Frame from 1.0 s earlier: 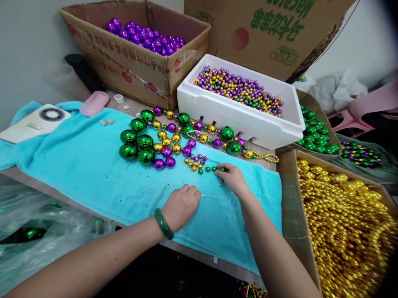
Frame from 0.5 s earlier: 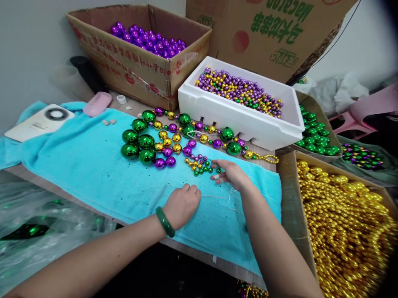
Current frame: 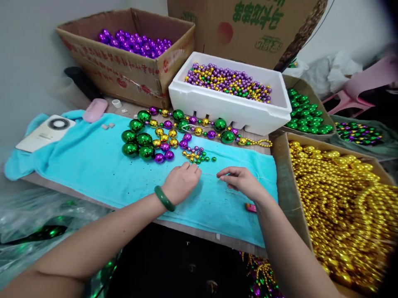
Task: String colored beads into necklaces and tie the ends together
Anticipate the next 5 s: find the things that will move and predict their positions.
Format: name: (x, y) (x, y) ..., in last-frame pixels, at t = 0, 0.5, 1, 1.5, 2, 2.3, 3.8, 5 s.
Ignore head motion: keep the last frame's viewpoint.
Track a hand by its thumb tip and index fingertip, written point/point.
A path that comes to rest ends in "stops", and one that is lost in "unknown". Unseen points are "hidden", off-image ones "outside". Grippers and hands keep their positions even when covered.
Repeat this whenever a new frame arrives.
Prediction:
long beading needle with white thread: (210, 175) (217, 178) (224, 181) (210, 177) (210, 177) (211, 169) (203, 174) (207, 180)
small green bead: hidden hidden hidden (189, 153) (207, 173) (221, 183) (216, 186) (212, 186)
medium purple bead: (159, 158) (159, 158) (159, 158) (159, 158) (159, 158) hidden (179, 152) (199, 172)
left hand: (195, 176)/(195, 178) (193, 161)/(193, 158) (199, 162)/(199, 160) (187, 153)/(190, 153) (200, 169)/(199, 165) (164, 159)/(163, 154) (178, 150)/(177, 146) (207, 184)/(202, 163)
right hand: (221, 178)/(218, 177) (226, 186)/(226, 188) (229, 188)/(226, 188) (222, 189)/(220, 190) (218, 189)/(220, 192) (222, 187)/(223, 190) (219, 190)/(220, 194) (214, 193)/(215, 194)

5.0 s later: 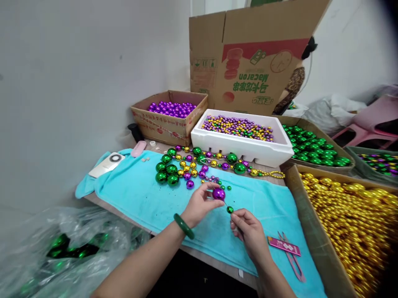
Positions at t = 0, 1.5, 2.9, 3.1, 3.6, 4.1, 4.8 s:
long beading needle with white thread: (225, 204) (222, 198) (221, 190) (214, 190) (203, 194) (204, 194) (212, 199)
small green bead: (230, 209) (236, 214) (233, 211) (227, 211) (220, 215) (222, 215) (225, 214)
medium purple bead: (219, 195) (229, 205) (227, 202) (221, 201) (213, 206) (214, 206) (219, 208)
small gold bead: hidden (207, 178) (223, 194) (216, 194) (207, 200) (208, 199) (214, 201)
large green bead: (173, 180) (173, 180) (173, 180) (177, 180) (182, 177) (187, 177) (205, 189)
left hand: (226, 203)/(220, 187) (207, 179)/(208, 177) (170, 172)/(171, 170) (180, 186)/(177, 174) (177, 173)/(185, 175) (182, 173)/(190, 175) (202, 191)/(203, 179)
right hand: (233, 214)/(234, 218) (238, 218)/(239, 222) (234, 214)/(235, 218) (228, 213)/(229, 217) (223, 218)/(224, 221) (224, 219)/(225, 221) (226, 216)/(226, 218)

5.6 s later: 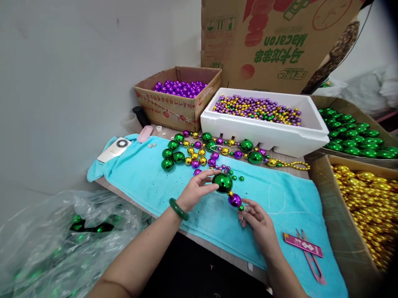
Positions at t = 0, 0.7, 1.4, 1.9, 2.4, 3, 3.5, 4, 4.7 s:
long beading needle with white thread: (228, 190) (212, 182) (204, 178) (201, 178) (200, 177) (199, 180) (201, 183) stops
small green bead: (241, 208) (244, 207) (248, 205) stops
large green bead: (222, 183) (216, 193) (210, 194) (212, 187) (214, 187) (214, 188) stops
white smartphone: (114, 150) (114, 150) (117, 145) (119, 145) (113, 141) (111, 143) (110, 146) (107, 146) (106, 147)
left hand: (219, 186)/(220, 173) (206, 173)/(207, 173) (115, 150)/(112, 147) (126, 152)/(114, 145) (117, 142)/(115, 142) (114, 140)/(115, 145) (114, 141)/(114, 147) (109, 140)/(112, 148) (107, 143)/(112, 149)
right hand: (242, 210)/(242, 201) (216, 189)/(211, 183) (209, 191)/(208, 191) (208, 193)/(208, 192) (208, 194)/(208, 194) (208, 196)/(208, 196) stops

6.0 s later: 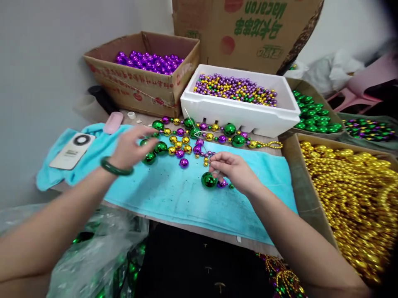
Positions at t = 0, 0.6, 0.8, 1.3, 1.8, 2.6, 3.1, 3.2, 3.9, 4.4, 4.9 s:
long beading needle with white thread: (206, 150) (179, 187) (166, 204) (236, 191) (233, 184) (218, 183) (217, 183) (217, 182) (223, 178) (222, 183) (216, 181)
small purple bead: hidden hidden hidden hidden (207, 142) (201, 151) (202, 150) (203, 151) (229, 191) (227, 193) (224, 193)
medium gold bead: hidden hidden hidden hidden hidden hidden hidden hidden hidden (179, 143) (195, 152)
left hand: (155, 143)/(156, 134) (216, 182)/(218, 173) (207, 185)/(210, 171) (205, 153)/(206, 156) (209, 148)/(210, 147) (196, 149)/(200, 152) (199, 151)/(199, 152) (204, 154)/(201, 152) (171, 150)/(175, 144) (182, 145)/(181, 140) (192, 148)/(199, 151)
right hand: (211, 163)/(211, 163) (227, 217)/(224, 214) (205, 239)/(203, 239) (242, 207)/(237, 208) (242, 202)/(236, 203) (228, 200)/(225, 202) (227, 200)/(225, 201) (227, 199)/(224, 201) (232, 197)/(229, 198) (230, 198)/(227, 199) (228, 198)/(225, 199)

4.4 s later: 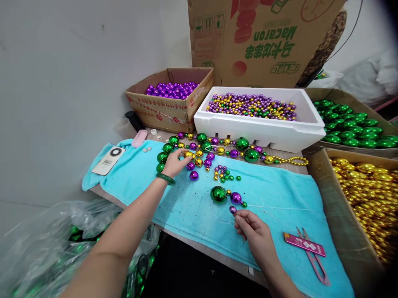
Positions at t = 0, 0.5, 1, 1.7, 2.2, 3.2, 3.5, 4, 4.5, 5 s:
long beading needle with white thread: (228, 199) (221, 195) (221, 195) (222, 193) (225, 197) (228, 187) (222, 185) (218, 185) (218, 184) (212, 186)
medium gold bead: (188, 156) (201, 165) (203, 165) (210, 172) (218, 185) (232, 196) (226, 194) (221, 193) (223, 193) (218, 198)
small green bead: hidden hidden hidden hidden hidden (225, 157) (209, 159) (206, 164) (218, 183) (213, 189)
medium purple bead: (194, 175) (194, 175) (194, 175) (194, 175) (194, 175) (194, 175) (194, 175) (194, 175) (194, 176) (197, 165)
left hand: (190, 158)/(190, 154) (198, 161)/(204, 165) (200, 163)/(205, 165) (208, 174)/(214, 167) (214, 191)/(223, 178) (226, 159)/(228, 155) (207, 159)/(213, 155) (207, 167)/(210, 152) (197, 181)/(200, 175) (195, 163)/(198, 164)
right hand: (235, 215)/(234, 217) (232, 215)/(231, 217) (233, 215)/(232, 217) (233, 215)/(233, 216) (233, 213)/(233, 215) (238, 215)/(235, 217) (234, 212)/(233, 215) (228, 210)/(229, 213) (230, 211)/(230, 214) (228, 215)/(228, 218)

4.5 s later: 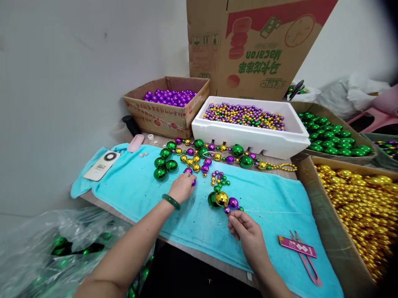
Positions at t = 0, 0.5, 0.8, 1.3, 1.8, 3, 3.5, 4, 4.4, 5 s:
long beading needle with white thread: (217, 190) (211, 192) (211, 192) (214, 193) (215, 195) (219, 192) (217, 193) (208, 196) (199, 176) (204, 154)
small purple bead: (227, 210) (225, 215) (225, 215) (226, 215) (225, 213) (231, 213) (229, 213) (217, 216) (202, 222) (199, 211)
medium gold bead: (221, 199) (217, 203) (217, 204) (219, 203) (219, 202) (224, 202) (223, 203) (213, 206) (200, 213) (194, 209)
small green bead: (217, 189) (212, 194) (212, 194) (214, 195) (215, 195) (219, 193) (217, 194) (209, 197) (201, 206) (192, 212)
medium purple bead: (193, 181) (196, 171) (197, 172) (205, 179) (210, 184) (213, 183) (210, 185) (204, 187) (203, 198) (195, 197)
small gold bead: hidden hidden hidden hidden hidden (204, 168) (201, 171) (200, 178) (199, 182) (197, 190)
left hand: (196, 187)/(198, 180) (194, 168)/(197, 170) (197, 170)/(197, 168) (209, 185)/(207, 173) (213, 193)/(213, 179) (202, 168)/(206, 166) (201, 171)/(203, 168) (200, 172)/(198, 173) (193, 156)/(191, 157) (169, 177)/(161, 169)
right hand: (230, 216)/(228, 219) (227, 220)/(227, 224) (227, 220)/(227, 224) (227, 219)/(228, 222) (226, 215)/(226, 218) (233, 218)/(233, 219) (232, 219)/(232, 220) (219, 221)/(221, 216) (206, 191)/(205, 185) (204, 178)/(205, 177)

